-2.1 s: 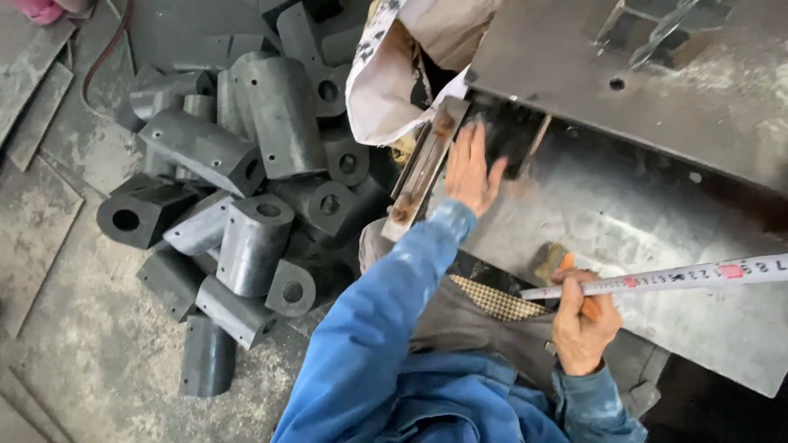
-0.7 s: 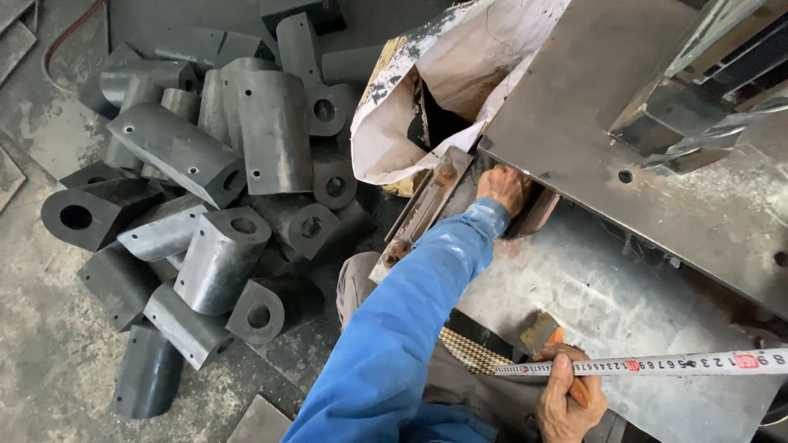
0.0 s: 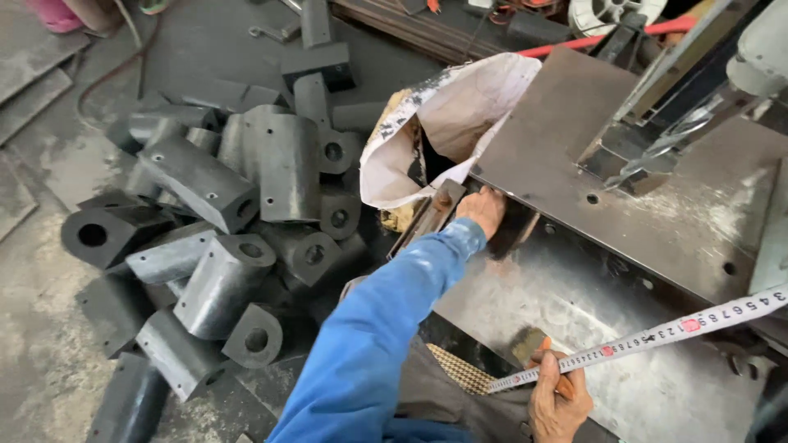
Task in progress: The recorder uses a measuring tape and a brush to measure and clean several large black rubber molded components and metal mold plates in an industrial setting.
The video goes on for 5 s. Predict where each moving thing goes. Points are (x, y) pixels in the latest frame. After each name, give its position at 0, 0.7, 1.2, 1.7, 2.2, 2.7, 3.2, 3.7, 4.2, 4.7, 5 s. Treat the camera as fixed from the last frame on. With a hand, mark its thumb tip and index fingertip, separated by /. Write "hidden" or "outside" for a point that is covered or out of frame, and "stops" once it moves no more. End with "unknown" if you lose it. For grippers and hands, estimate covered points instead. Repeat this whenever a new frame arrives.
white measuring tape strip: (609, 351) (612, 343) (608, 346) (607, 340) (606, 338) (553, 306) (422, 281) (432, 245) (455, 252) (441, 271) (441, 271)
orange-handled brush: (544, 357) (548, 352) (546, 352) (544, 347) (545, 353) (490, 359) (506, 338) (469, 316) (487, 248) stops
left hand: (496, 202)/(495, 198) (452, 178)/(449, 159) (511, 203)/(497, 186) (492, 193)/(487, 189) (442, 191)/(435, 169) (427, 385)/(434, 369) (354, 371)/(356, 379) (385, 326)/(390, 316) (429, 332)/(424, 314) (587, 416)/(596, 388) (586, 420)/(602, 395)
right hand: (550, 355)/(544, 352) (552, 351)/(550, 344) (550, 345)/(545, 343) (548, 342)/(542, 339) (547, 351)/(544, 346) (489, 343)/(479, 343) (521, 341)/(507, 329) (448, 337)/(444, 325) (569, 367)/(576, 358) outside outside

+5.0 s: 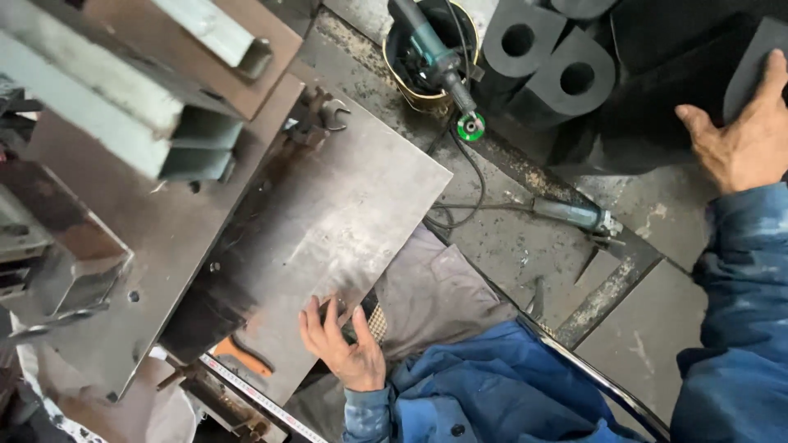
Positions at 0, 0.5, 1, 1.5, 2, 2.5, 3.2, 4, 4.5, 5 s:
white measuring tape strip: (262, 401) (262, 401) (262, 401) (262, 401) (262, 401) (262, 401) (262, 401) (241, 388) (253, 397) outside
large black D-shaped rubber block: (689, 105) (584, 164) (433, 247) (285, 224) (245, 261) (253, 258) (256, 260) (296, 223) (259, 235) (256, 231)
left hand: (358, 312)/(330, 302) (355, 329)/(350, 309) (330, 268)/(330, 240) (236, 291)/(212, 289) (246, 316)/(200, 331) (250, 298)/(208, 301) (244, 291)/(206, 290) (274, 404)/(259, 413) (295, 421)/(301, 419) outside

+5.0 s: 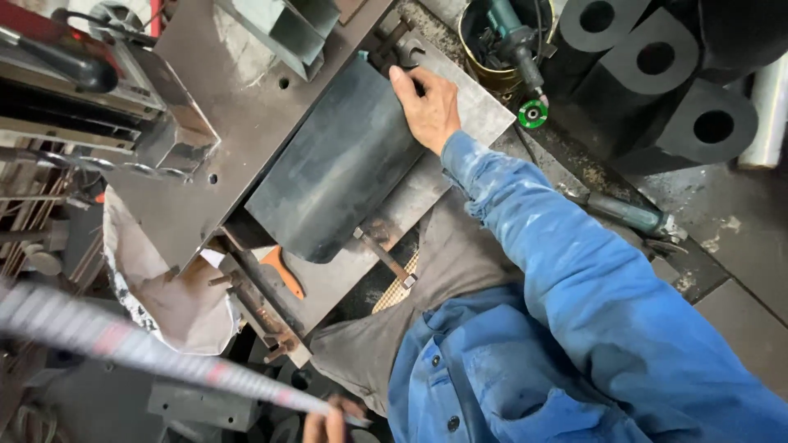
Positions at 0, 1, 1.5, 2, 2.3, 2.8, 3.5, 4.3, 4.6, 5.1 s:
white measuring tape strip: (185, 365) (350, 138) (330, 119) (336, 110) (337, 120) (338, 116) (339, 118) (339, 116) (337, 117) (338, 123)
left hand: (332, 410)/(335, 401) (264, 259)/(265, 256) (251, 234)/(248, 232) (248, 229)/(242, 224) (255, 228)/(251, 226) (258, 226)/(254, 223) (255, 226)/(250, 223) (255, 219)/(251, 216) (252, 222)/(248, 218) (253, 227)/(248, 223)
right hand: (395, 70)/(405, 87) (406, 75)/(412, 91) (382, 46)/(386, 47) (396, 47)/(404, 51) (393, 46)/(402, 48) (393, 43)/(400, 51) (399, 49)/(408, 57) (398, 45)/(406, 52) (398, 48)/(406, 51) (396, 52)/(403, 56)

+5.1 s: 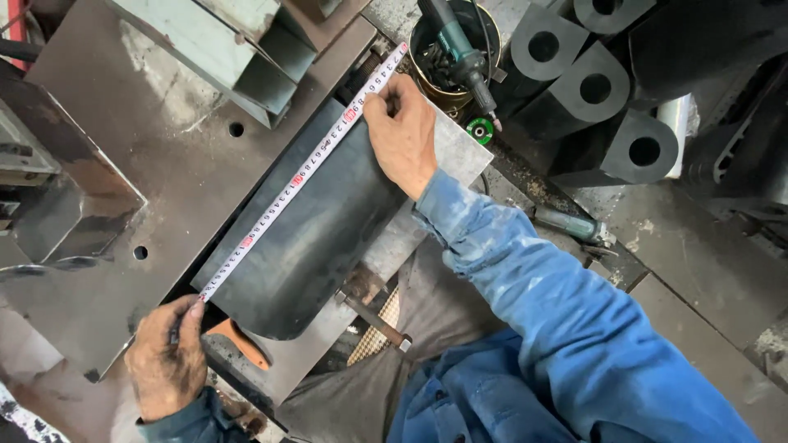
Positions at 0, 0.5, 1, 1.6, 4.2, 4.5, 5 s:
white measuring tape strip: (303, 174) (300, 156) (301, 149) (307, 149) (248, 383) (227, 382) (215, 380)
large black D-shaped rubber block: (299, 231) (299, 231) (299, 231) (299, 231) hidden hidden (297, 213)
left hand: (197, 306)/(189, 300) (183, 305)/(180, 300) (185, 307)/(181, 302) (185, 310)/(180, 309) outside outside (239, 384)/(181, 411)
right hand: (373, 96)/(378, 99) (356, 84)/(369, 89) (355, 79)/(364, 84) (380, 75)/(384, 65) unknown

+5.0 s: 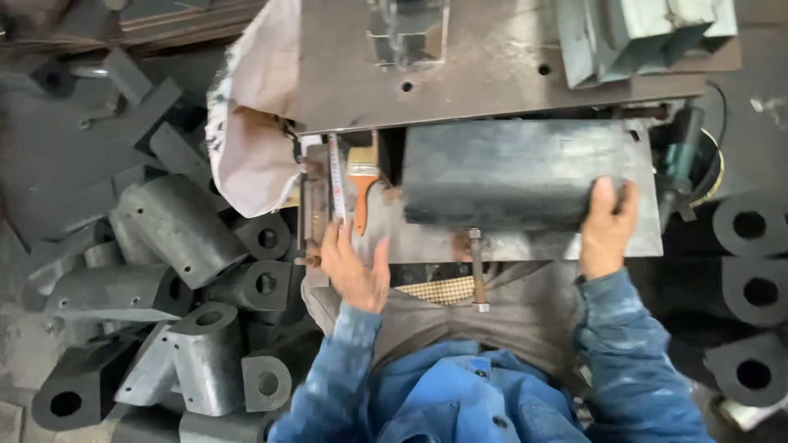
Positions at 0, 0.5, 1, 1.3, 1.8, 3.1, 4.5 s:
large black D-shaped rubber block: (517, 172) (524, 157) (497, 145) (496, 149) (491, 155) (481, 147) (481, 147)
pale welded metal tube block: (622, 37) (622, 37) (622, 37) (622, 37) (622, 37) (614, 227) (593, 207)
left hand: (385, 241)/(346, 221) (405, 169)/(363, 146) (385, 151)/(354, 129) (455, 146)/(429, 117) (454, 183)/(439, 155) (452, 301)/(446, 284) (518, 304)/(480, 254)
right hand: (608, 181)/(630, 172) (616, 163)/(604, 177) (606, 145)/(604, 135) (593, 131)/(582, 134) (591, 133)/(592, 134) (650, 298)/(688, 279) (652, 202)/(717, 157)

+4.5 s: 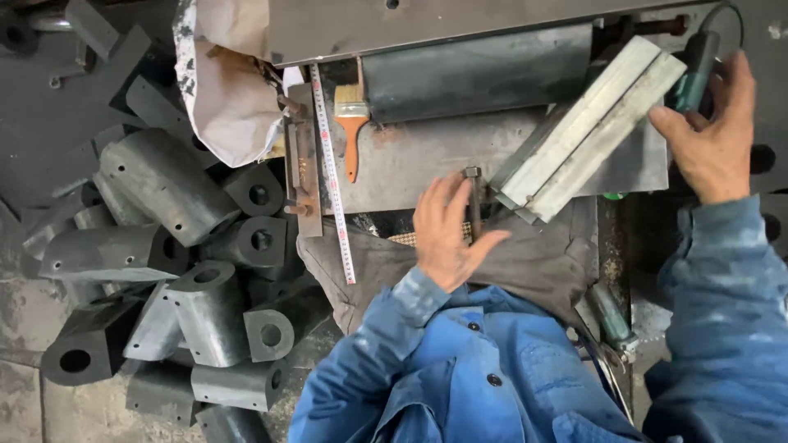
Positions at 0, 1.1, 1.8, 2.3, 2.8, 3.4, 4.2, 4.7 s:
pale welded metal tube block: (589, 129) (499, 117) (467, 123) stops
brown plate with square tube: hidden hidden outside (686, 62) (593, 131) (577, 62) (577, 41) (577, 41)
long steel clamping bolt: (475, 207) (475, 207) (468, 204) (468, 204) (466, 207) (469, 207) (467, 213) (455, 212)
dark rusty clamping bolt: (656, 27) (656, 27) (656, 27) (656, 27) (656, 27) (656, 27) (647, 17) (635, 26)
left hand: (504, 233)/(465, 182) (414, 158)/(402, 153) (463, 243)/(480, 250) (469, 240)/(473, 245) (473, 243)/(467, 246) (471, 244)/(472, 247) (478, 251)/(463, 256) (465, 246)/(464, 253)
right hand: (653, 117)/(731, 59) (573, 134)/(589, 114) outside (677, 79)/(716, 46) (624, 110)/(608, 104) (583, 66)/(589, 65) (674, 3)/outside (668, 6)/(648, 26)

